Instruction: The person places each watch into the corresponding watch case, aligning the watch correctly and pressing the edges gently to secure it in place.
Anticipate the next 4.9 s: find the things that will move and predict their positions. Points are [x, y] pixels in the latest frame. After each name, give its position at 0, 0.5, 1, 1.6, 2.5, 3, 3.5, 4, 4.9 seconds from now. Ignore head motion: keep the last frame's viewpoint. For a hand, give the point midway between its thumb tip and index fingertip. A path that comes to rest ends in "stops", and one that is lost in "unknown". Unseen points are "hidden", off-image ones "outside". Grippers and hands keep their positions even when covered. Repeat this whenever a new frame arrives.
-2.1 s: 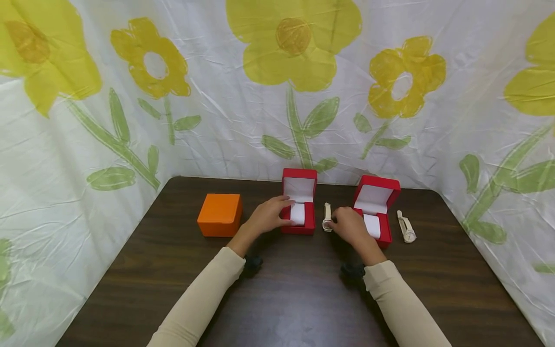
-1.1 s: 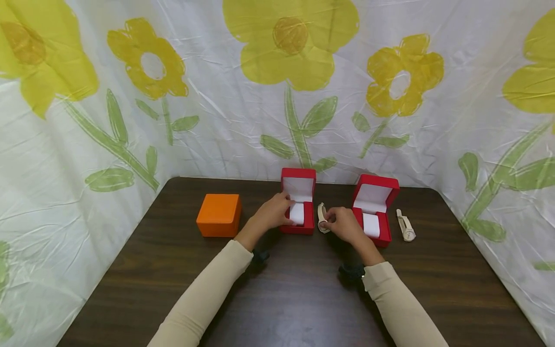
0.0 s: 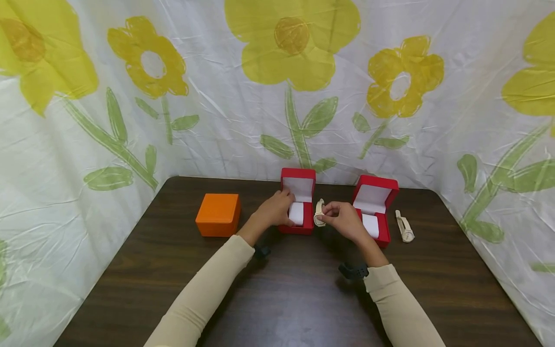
cream wristwatch: [320, 214] [320, 214] [319, 211] [318, 205] [315, 199] [314, 201] [312, 202] [310, 198] [306, 198]
white watch cushion: [297, 213] [296, 211] [296, 209] [292, 204] [296, 205] [299, 205] [301, 205] [298, 201] [295, 198]
left hand: [291, 214] [291, 212] [291, 210] [289, 205] [293, 204] [297, 206] [298, 205] [295, 201] [292, 199]
right hand: [316, 216] [316, 215] [316, 214] [316, 207] [315, 199] [312, 200] [311, 198] [310, 201] [306, 202]

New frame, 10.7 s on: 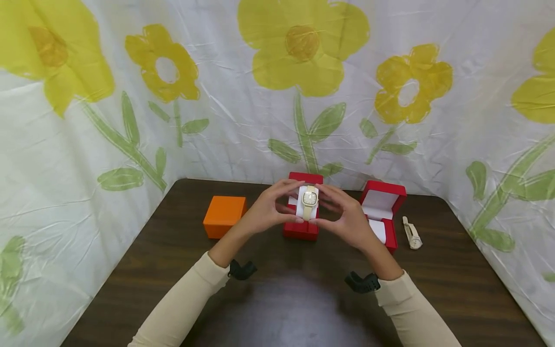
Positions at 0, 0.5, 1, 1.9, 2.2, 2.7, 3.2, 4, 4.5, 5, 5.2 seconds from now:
cream wristwatch: [310, 201] [307, 203] [305, 205] [304, 211] [303, 213] stops
white watch cushion: [306, 203] [304, 205] [304, 208] [302, 215] stops
left hand: [300, 201] [299, 203] [298, 207] [297, 212] [296, 214] stops
right hand: [310, 204] [307, 205] [306, 208] [303, 213] stops

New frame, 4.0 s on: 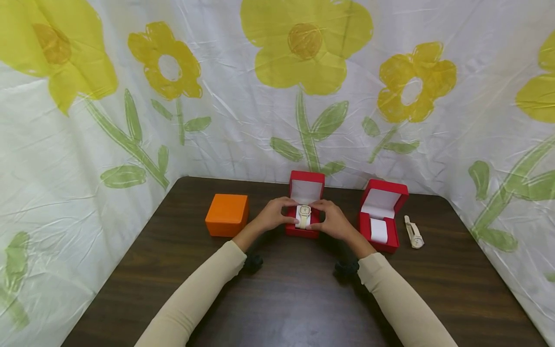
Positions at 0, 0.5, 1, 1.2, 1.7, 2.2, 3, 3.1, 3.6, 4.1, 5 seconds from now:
right hand: [304, 216] [305, 215] [305, 215] [305, 215] [313, 203] [324, 168] [313, 170] [311, 172] [309, 176] [309, 179] [309, 194]

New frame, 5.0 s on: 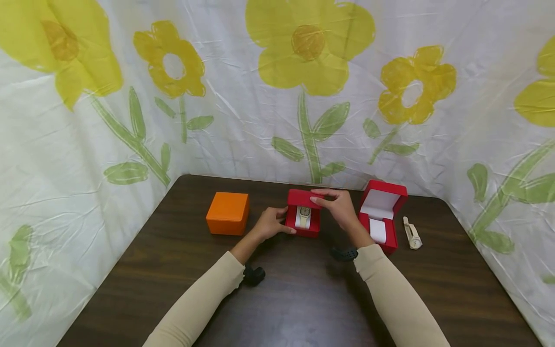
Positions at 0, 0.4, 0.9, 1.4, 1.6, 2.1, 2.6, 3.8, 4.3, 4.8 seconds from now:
left hand: [289, 219] [289, 219] [290, 219] [290, 220] [289, 221] [289, 221] [288, 219] [303, 202] [324, 207] [342, 212]
right hand: [309, 194] [309, 198] [309, 207] [307, 216] [306, 218] [307, 219] [308, 214] [348, 210] [373, 214] [398, 217]

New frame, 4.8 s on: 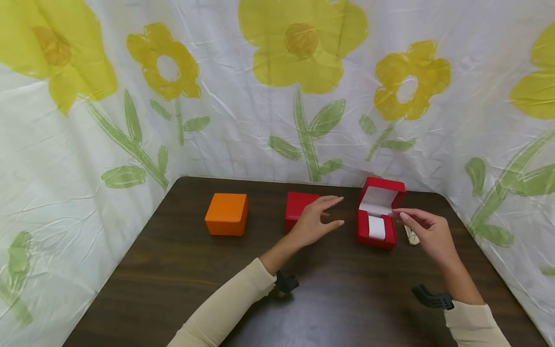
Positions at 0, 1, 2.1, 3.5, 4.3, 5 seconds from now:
left hand: [340, 210] [357, 220] [367, 220] [372, 226] stops
right hand: [396, 213] [423, 219] [418, 232] [414, 235] [415, 235] [418, 228]

